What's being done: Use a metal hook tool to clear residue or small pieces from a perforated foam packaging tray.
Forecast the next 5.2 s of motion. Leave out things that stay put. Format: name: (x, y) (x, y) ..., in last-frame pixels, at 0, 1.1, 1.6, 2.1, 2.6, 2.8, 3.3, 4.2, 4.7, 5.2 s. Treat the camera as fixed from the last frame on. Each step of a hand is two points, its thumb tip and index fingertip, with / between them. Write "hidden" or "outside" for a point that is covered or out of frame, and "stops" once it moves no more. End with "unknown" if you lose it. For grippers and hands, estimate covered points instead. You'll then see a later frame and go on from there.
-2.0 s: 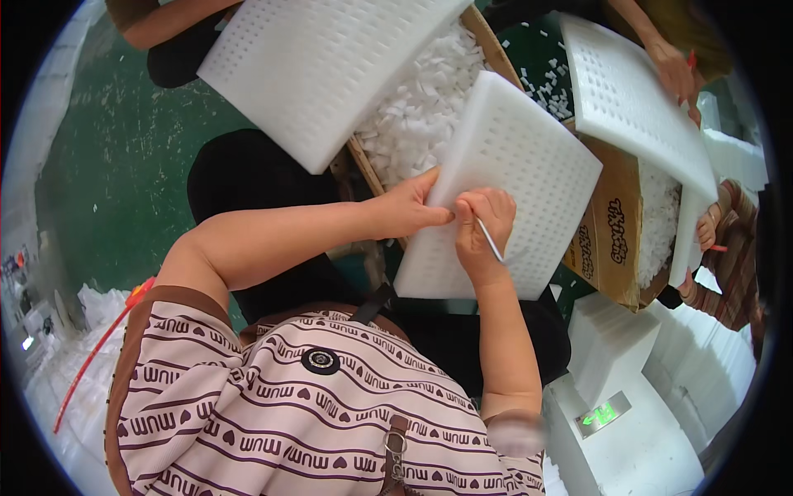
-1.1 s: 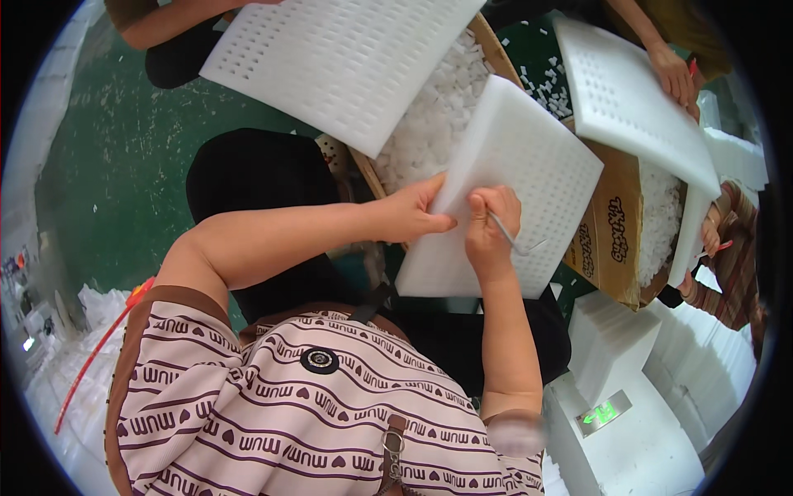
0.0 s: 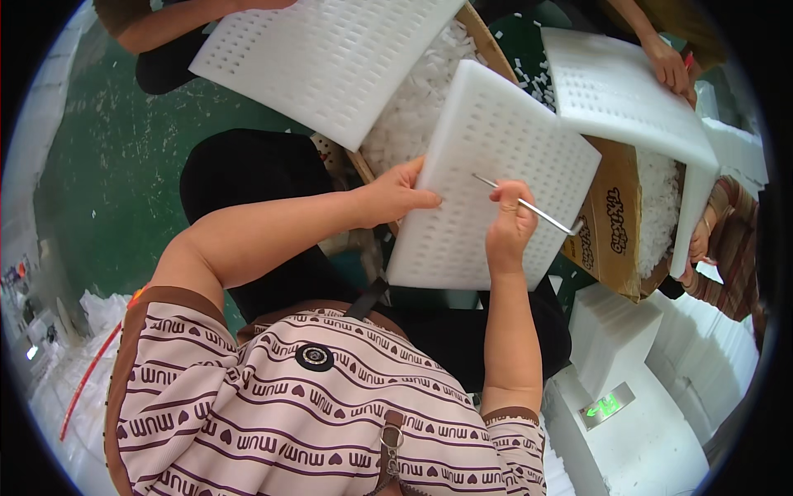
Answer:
white perforated foam tray: (492, 182) (493, 183) (494, 185) (490, 185) (501, 155) (507, 137) (515, 135) (487, 68) (642, 352) (539, 326)
metal hook tool: (525, 205) (516, 193) (529, 194) (531, 192) (635, 233) (627, 213) (623, 219) (648, 185) (560, 321) (516, 364)
left hand: (435, 207)/(451, 174) (444, 189)/(453, 146) (444, 195)/(454, 154) (436, 190)/(447, 160) (414, 136)/(430, 117) (411, 108)/(430, 91) (427, 96)/(455, 90) (362, 56)/(377, 60) (405, 107)/(415, 109) (367, 118)/(371, 114)
right hand: (494, 186)/(487, 197) (499, 180)/(484, 189) (514, 178)/(498, 186) (515, 176)/(499, 187) (625, 222)/(615, 211) (614, 205)/(600, 204) (604, 210)/(596, 207) (606, 192)/(609, 188) (608, 394)/(609, 369) (512, 364)/(505, 371)

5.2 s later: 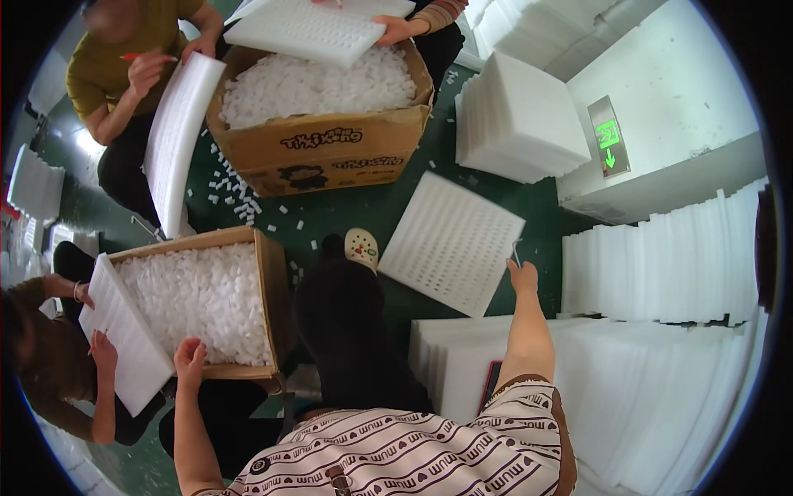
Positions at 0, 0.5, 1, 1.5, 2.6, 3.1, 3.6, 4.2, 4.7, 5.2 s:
white perforated foam tray: (543, 109) (539, 107) (546, 75) (518, 60) (201, 330) (208, 311) (191, 309) stops
metal hook tool: (515, 255) (512, 127) (567, 111) hidden (254, 275) (236, 276) (238, 272) (252, 316) (258, 331) (250, 314)
left hand: (199, 348)/(199, 342) (192, 362)/(191, 359) (201, 348)/(200, 344) (195, 338)/(194, 327) (189, 335)/(192, 319) (204, 338)/(205, 329) (199, 335)/(203, 328) (207, 334)/(211, 326) stops
right hand: (511, 262)/(519, 270) (511, 139)/(522, 135) (576, 124)/(580, 120) (695, 69)/(677, 53) (237, 263)/(246, 285) (222, 272)/(230, 286) (227, 278)/(234, 286) (229, 328)/(245, 326) (237, 334)/(247, 335) (238, 326)/(250, 329)

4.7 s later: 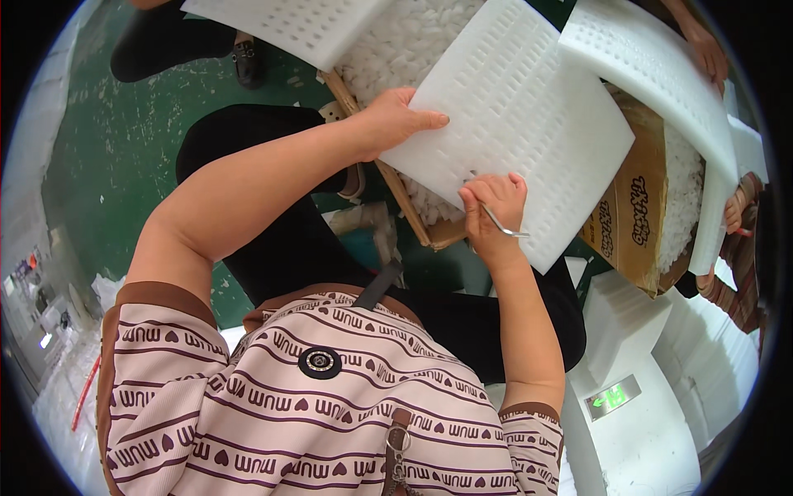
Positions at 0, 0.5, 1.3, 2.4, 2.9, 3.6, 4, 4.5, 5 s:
metal hook tool: (494, 219) (515, 208) (545, 204) (537, 214) (524, 220) (511, 224) (507, 232) (484, 235) (520, 216)
right hand: (476, 186)/(474, 195) (489, 188)/(485, 199) (515, 185)/(510, 198) (509, 194)/(506, 209) (504, 195)/(501, 211) (497, 203)/(493, 219) (478, 199)/(477, 212) (471, 197)/(473, 209) (486, 198)/(485, 209)

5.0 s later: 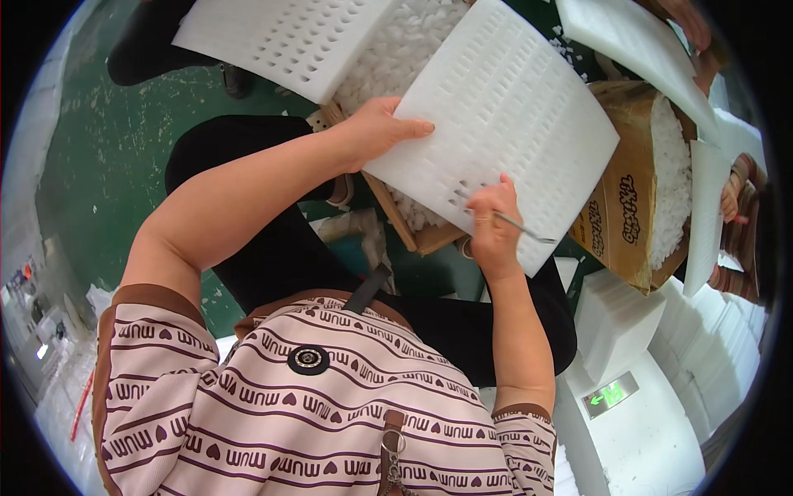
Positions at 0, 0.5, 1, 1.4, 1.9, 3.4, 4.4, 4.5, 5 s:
metal hook tool: (507, 218) (525, 211) (521, 214) (522, 202) (509, 202) (488, 210) (483, 215) (487, 213) (495, 207)
right hand: (472, 201)/(471, 212) (493, 196)/(488, 206) (497, 191)/(488, 204) (484, 183)/(480, 195) (479, 180)/(473, 193) (458, 192)/(458, 206) (446, 197)/(445, 209) (452, 197)/(450, 209) (459, 192)/(457, 201)

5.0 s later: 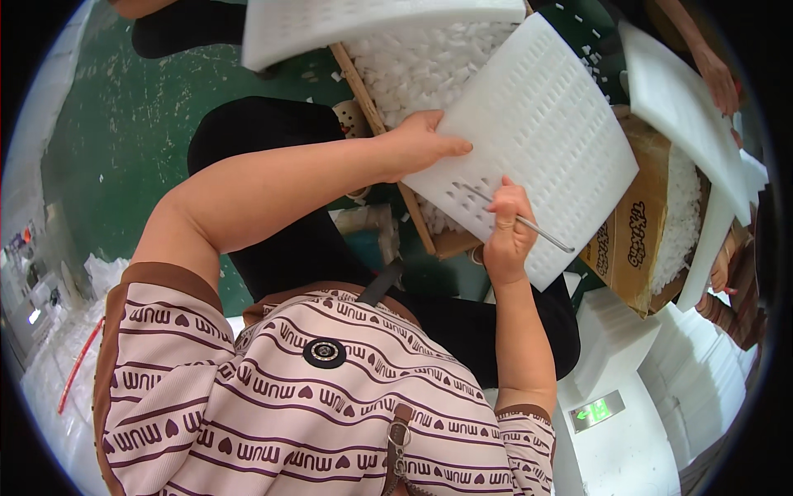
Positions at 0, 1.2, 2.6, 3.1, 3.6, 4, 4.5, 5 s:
white perforated foam tray: (528, 148) (535, 157) (539, 153) (538, 152) (555, 163) (544, 156) (542, 154) (547, 159)
metal hook tool: (518, 218) (528, 212) (528, 212) (526, 219) (527, 227) (552, 428) outside outside
left hand: (464, 152)/(461, 143) (471, 146)/(473, 151) (478, 140)/(485, 146) (475, 135)/(483, 141) (472, 136)/(476, 148) (452, 154)/(458, 145) (439, 146)/(456, 125) (448, 146)/(457, 132)
right hand: (485, 200)/(482, 208) (502, 184)/(495, 192) (508, 189)/(497, 202) (495, 195)/(491, 206) (485, 195)/(483, 206) (547, 461)/(513, 434) outside outside

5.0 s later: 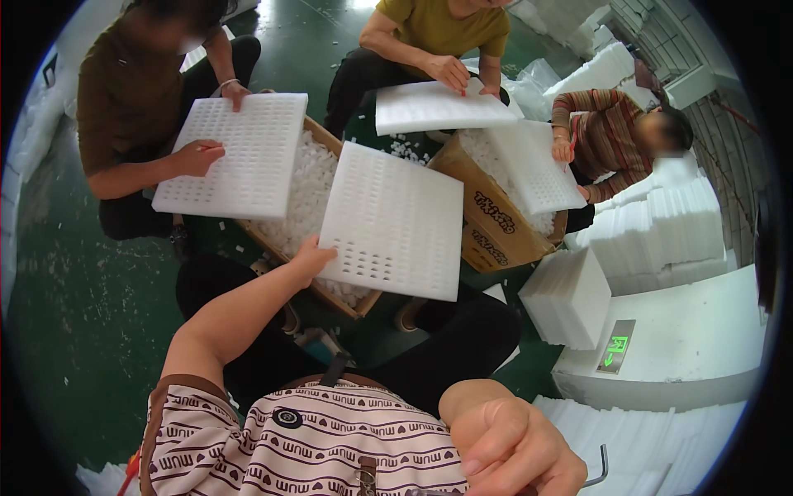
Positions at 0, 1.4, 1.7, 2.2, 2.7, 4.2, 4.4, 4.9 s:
white perforated foam tray: (394, 222) (381, 210) (383, 210) (382, 215) (377, 223) (399, 253) (382, 248) (383, 243)
metal hook tool: (585, 484) (384, 249) (379, 253) (377, 256) (400, 246) (408, 253) (410, 246) (401, 234)
left hand: (329, 256)/(331, 245) (330, 230)/(341, 243) (334, 233)/(343, 244) (333, 241)/(339, 247) (311, 245)/(318, 243) (331, 244)/(331, 246) (331, 239)/(331, 234) (332, 238)/(337, 229)
right hand: outside (363, 248)/(359, 257) (351, 257)/(351, 261) (358, 254)/(357, 263) (388, 243)/(383, 251) (390, 243)/(388, 227) (392, 236)/(388, 229) (379, 230)/(376, 232)

